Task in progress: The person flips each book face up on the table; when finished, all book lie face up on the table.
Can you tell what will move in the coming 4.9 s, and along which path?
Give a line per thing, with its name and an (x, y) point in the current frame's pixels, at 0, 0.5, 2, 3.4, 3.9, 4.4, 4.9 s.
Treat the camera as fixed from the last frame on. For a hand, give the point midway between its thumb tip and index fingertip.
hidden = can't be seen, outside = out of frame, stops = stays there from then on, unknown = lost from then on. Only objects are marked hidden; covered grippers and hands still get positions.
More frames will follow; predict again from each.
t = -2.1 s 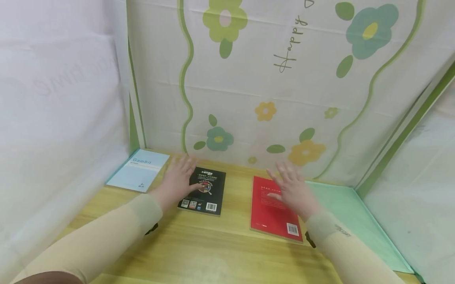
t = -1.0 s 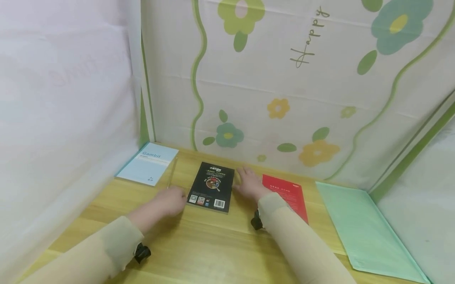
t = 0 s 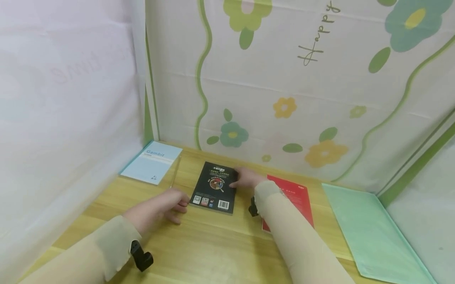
left hand: (187, 204) (188, 201) (191, 202) (192, 202) (194, 202) (191, 196) (192, 195)
right hand: (231, 177) (231, 178) (232, 176) (240, 166) (244, 169) (246, 167) (248, 165)

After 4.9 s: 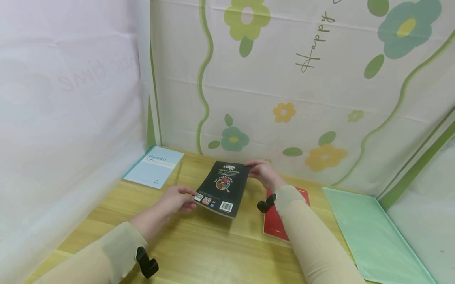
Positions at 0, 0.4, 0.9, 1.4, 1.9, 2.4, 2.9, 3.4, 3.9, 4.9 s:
black book with illustrated front cover: (223, 188) (223, 186) (223, 182) (224, 182) (224, 179) (226, 178) (225, 179) (225, 180) (225, 185) (224, 193)
left hand: (194, 198) (194, 198) (194, 195) (197, 195) (198, 195) (199, 197) (199, 199) (199, 202) (203, 210) (213, 225)

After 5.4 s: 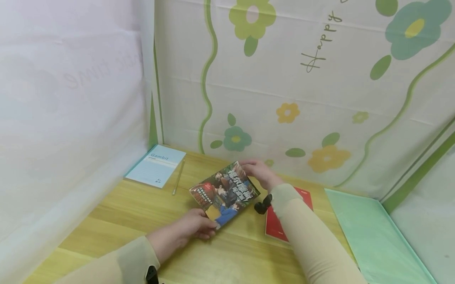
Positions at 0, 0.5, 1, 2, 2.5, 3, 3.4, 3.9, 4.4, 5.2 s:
left hand: (216, 226) (216, 225) (227, 226) (230, 225) (230, 223) (228, 223) (233, 226) (253, 224) (264, 225) (267, 223)
right hand: (239, 166) (237, 169) (233, 171) (219, 177) (219, 180) (219, 179) (236, 174) (293, 179) (302, 196) (301, 197)

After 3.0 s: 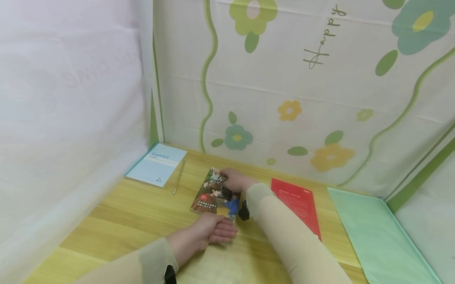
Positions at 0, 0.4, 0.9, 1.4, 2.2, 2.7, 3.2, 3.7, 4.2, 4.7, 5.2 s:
left hand: (228, 223) (233, 226) (253, 225) (265, 226) (268, 223) (269, 227) (272, 223) (276, 226) (276, 228) stops
right hand: (220, 178) (237, 173) (295, 178) (304, 196) (303, 197) (304, 196) (304, 197) (304, 197) (304, 197) (306, 196) (313, 189)

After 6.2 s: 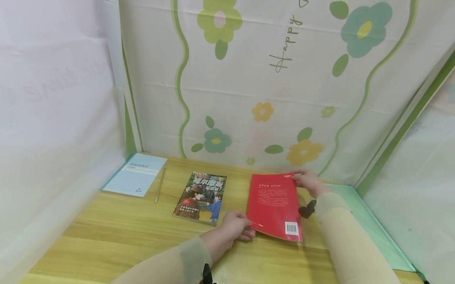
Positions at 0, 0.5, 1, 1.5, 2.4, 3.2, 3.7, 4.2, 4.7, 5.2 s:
red book: (274, 205) (277, 204) (278, 202) (278, 198) (278, 198) (275, 198) (278, 189) (277, 188) (274, 193) (273, 196)
left hand: (251, 225) (249, 224) (248, 223) (249, 223) (252, 221) (256, 226) (256, 221) (255, 219) (257, 226) (266, 232)
right hand: (292, 176) (294, 173) (297, 169) (296, 162) (295, 161) (298, 158) (302, 156) (301, 155) (296, 157) (290, 156)

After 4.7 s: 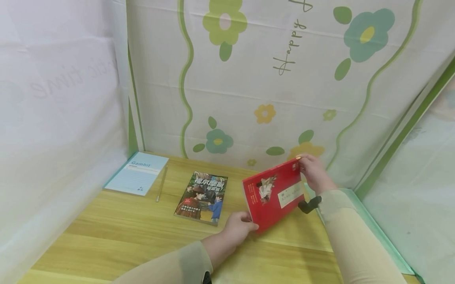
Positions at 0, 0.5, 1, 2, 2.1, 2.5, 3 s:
red book: (275, 194) (274, 197) (272, 204) (268, 209) (267, 209) (264, 210) (260, 212)
left hand: (258, 227) (267, 233) (273, 239) (285, 243) (285, 244) (285, 247) (282, 249)
right hand: (298, 159) (292, 158) (281, 163) (257, 172) (254, 174) (246, 181) (241, 186)

